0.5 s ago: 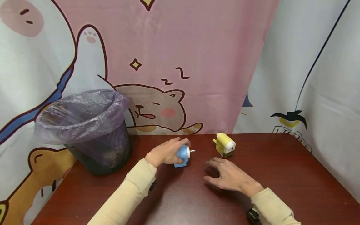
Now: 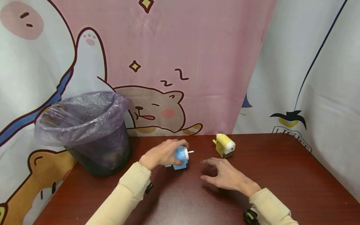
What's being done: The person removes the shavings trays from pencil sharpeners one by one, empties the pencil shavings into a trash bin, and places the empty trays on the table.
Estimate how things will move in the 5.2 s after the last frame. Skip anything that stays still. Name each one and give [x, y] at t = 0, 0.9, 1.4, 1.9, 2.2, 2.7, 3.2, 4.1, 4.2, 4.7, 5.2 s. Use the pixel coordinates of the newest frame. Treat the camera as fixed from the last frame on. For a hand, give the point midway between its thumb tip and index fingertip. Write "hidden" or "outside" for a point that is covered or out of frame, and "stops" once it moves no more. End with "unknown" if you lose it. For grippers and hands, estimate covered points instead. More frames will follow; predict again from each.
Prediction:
blue pencil sharpener: [179, 157] [185, 167] [187, 173] [188, 176] [186, 174] [186, 174] [185, 175] [182, 176] [182, 177] [181, 176] [178, 176]
left hand: [189, 157] [195, 168] [197, 175] [198, 178] [197, 176] [196, 175] [196, 177] [193, 178] [193, 178] [191, 177] [189, 177]
right hand: [205, 171] [199, 171] [199, 177] [201, 179] [199, 178] [197, 177] [198, 178] [197, 179] [198, 179] [200, 178] [201, 179]

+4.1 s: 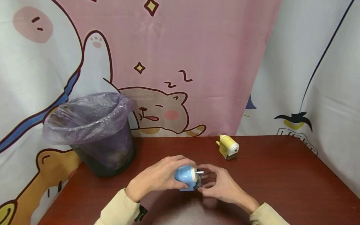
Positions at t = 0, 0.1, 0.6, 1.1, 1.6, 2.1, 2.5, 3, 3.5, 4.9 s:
blue pencil sharpener: [185, 177] [185, 177] [184, 177] [181, 177] [178, 176] [176, 176] [174, 177] stops
translucent gray shavings tray: [198, 181] [198, 181] [198, 179] [198, 179] [198, 179] [201, 179] [203, 177] [205, 176] [206, 176] [200, 168]
left hand: [196, 179] [196, 179] [195, 178] [192, 178] [189, 177] [186, 177] [185, 177] [184, 178] [184, 179] [176, 175]
right hand: [201, 180] [201, 180] [203, 179] [205, 180] [206, 181] [208, 180] [211, 178] [214, 178] [214, 177] [210, 169]

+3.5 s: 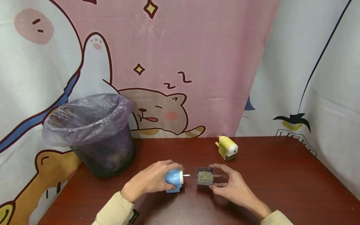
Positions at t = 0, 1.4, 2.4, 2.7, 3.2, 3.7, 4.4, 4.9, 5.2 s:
translucent gray shavings tray: [205, 176] [199, 168] [197, 155] [195, 152] [193, 150] [191, 148] [190, 144] [190, 139] [186, 136]
left hand: [184, 180] [175, 176] [157, 167] [153, 160] [124, 132] [96, 123] [98, 128] stops
right hand: [213, 178] [209, 170] [206, 157] [204, 153] [202, 151] [200, 149] [200, 145] [198, 140] [195, 137]

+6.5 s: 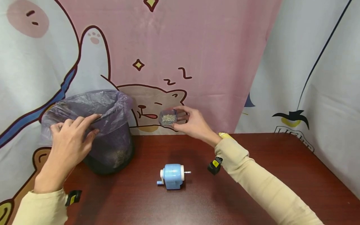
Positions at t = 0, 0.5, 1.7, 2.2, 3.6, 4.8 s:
translucent gray shavings tray: [168, 118] [157, 109] [119, 92] [111, 95] stops
right hand: [175, 118] [164, 108] [122, 90] [113, 91] [108, 91] [112, 90]

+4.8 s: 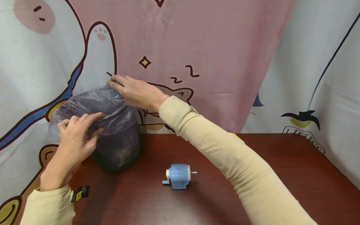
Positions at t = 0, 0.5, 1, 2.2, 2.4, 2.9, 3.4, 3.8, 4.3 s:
translucent gray shavings tray: [116, 92] [123, 89] [133, 88] [154, 95] [156, 96] [160, 99] [168, 102] [173, 104] [176, 107]
left hand: [105, 123] [106, 124] [106, 124] [106, 126] [106, 126] [105, 124] [106, 125] [107, 124] [117, 127]
right hand: [119, 88] [128, 87] [137, 87] [161, 95] [164, 96] [169, 99] [176, 103] [182, 105] [186, 108]

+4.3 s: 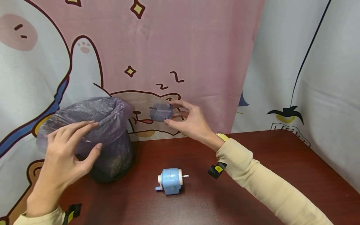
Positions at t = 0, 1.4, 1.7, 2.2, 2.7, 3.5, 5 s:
translucent gray shavings tray: [161, 112] [176, 121] [181, 123] [188, 127] [192, 135] [194, 147] [201, 167]
left hand: [101, 136] [122, 143] [127, 144] [137, 151] [146, 158] [152, 167] [157, 180]
right hand: [171, 113] [186, 122] [190, 124] [197, 129] [201, 136] [204, 149] [210, 169]

